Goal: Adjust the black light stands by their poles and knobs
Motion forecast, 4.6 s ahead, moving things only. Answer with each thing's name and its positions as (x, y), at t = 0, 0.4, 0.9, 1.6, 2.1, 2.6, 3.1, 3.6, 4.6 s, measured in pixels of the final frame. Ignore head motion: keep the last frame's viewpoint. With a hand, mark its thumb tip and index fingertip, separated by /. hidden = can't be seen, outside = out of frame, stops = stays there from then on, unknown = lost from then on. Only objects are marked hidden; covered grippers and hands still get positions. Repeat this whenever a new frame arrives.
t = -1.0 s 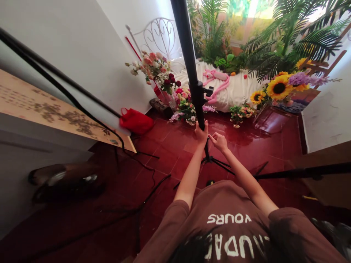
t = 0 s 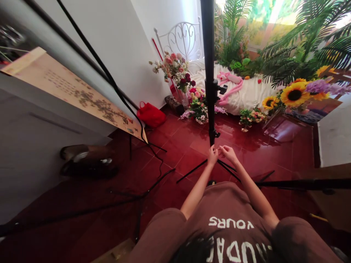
black light stand: (324, 185) (324, 185) (324, 185) outside outside outside outside outside outside
left hand: (217, 149)/(215, 145) (240, 157)/(240, 159) (286, 180)/(284, 181) (325, 188)/(324, 185) (324, 188)/(323, 186) (324, 189)/(322, 186) (326, 189)/(325, 187) (325, 189)/(324, 186) (321, 189)/(323, 184)
right hand: (220, 145)/(220, 151) (252, 166)/(250, 171) (296, 199)/(288, 200) (335, 187)/(322, 197) (331, 190)/(327, 195) (335, 196)/(333, 193) (333, 197)/(336, 201) outside (342, 184)/(337, 183)

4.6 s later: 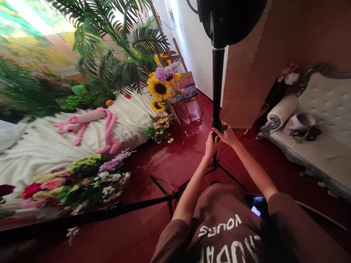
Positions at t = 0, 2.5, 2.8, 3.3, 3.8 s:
black light stand: (77, 221) (77, 221) (77, 221) outside outside
black light stand: (217, 106) (201, 147) stops
left hand: (217, 136)/(216, 132) (147, 191)/(150, 191) (93, 227)/(95, 223) (85, 222)/(99, 211) (83, 225)/(99, 212)
right hand: (213, 129)/(214, 128) (199, 159)/(199, 161) (158, 182)/(159, 186) (109, 206)/(124, 206) (105, 217)/(114, 210)

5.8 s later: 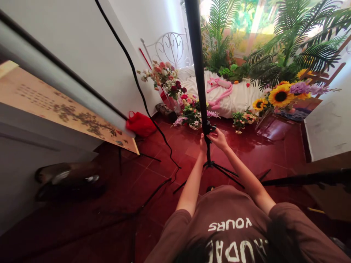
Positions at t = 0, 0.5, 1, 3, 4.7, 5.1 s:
black light stand: (203, 110) (203, 113) (203, 113) (202, 121) stops
black light stand: (313, 179) (313, 179) (313, 179) (313, 179) outside outside
left hand: (201, 133)/(208, 135) (202, 134)/(208, 136) (202, 133)/(208, 135) (222, 160)/(222, 162) (315, 180)/(314, 175) (314, 180)/(314, 175)
right hand: (207, 135)/(209, 131) (215, 137)/(215, 135) (210, 143)/(215, 137) (232, 160)/(232, 162) (329, 191)/(324, 185) (324, 187)/(326, 191)

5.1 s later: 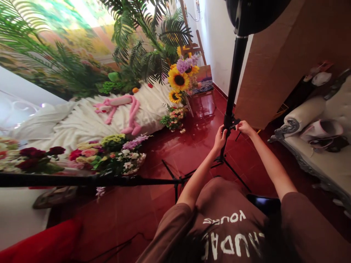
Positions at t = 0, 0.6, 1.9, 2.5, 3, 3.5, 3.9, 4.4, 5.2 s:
black light stand: (90, 180) (90, 180) (90, 180) (90, 180) (90, 180) (90, 180) (90, 180) (90, 180) (72, 171)
black light stand: (230, 106) (231, 103) (232, 94) (232, 94) (234, 94) (225, 128) stops
left hand: (226, 130)/(226, 125) (227, 130)/(227, 126) (231, 108)/(232, 103) (229, 129)/(228, 126) (228, 130)/(227, 125) (187, 155)/(190, 155) (135, 189)/(143, 186) (110, 195)/(115, 190) (113, 183)/(119, 180)
right hand: (233, 128)/(236, 129) (224, 128)/(226, 126) (232, 125)/(234, 129) (237, 121)/(232, 126) (234, 118)/(233, 126) unknown

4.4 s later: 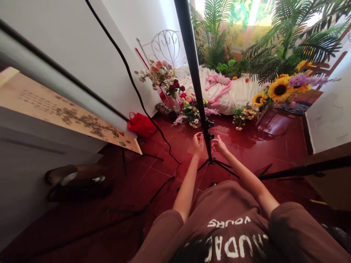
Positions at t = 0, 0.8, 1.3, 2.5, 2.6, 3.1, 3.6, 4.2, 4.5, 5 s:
left hand: (202, 134)/(202, 133) (205, 129)/(205, 129) (203, 125)/(205, 126) (200, 112)/(202, 115) (201, 113)/(203, 115) (208, 126)/(205, 122) (209, 130)/(203, 123) (233, 166)/(234, 165) (255, 167)/(256, 168) (276, 185)/(277, 186)

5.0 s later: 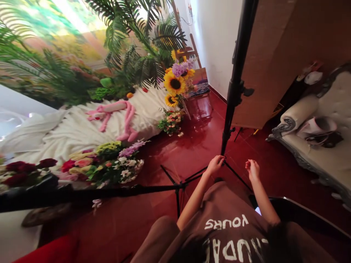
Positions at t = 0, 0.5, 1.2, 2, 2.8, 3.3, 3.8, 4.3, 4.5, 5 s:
left hand: (223, 159)/(225, 159) (226, 136)/(224, 128) (228, 131)/(227, 129) stops
right hand: (248, 160)/(250, 161) (239, 144)/(237, 147) unknown

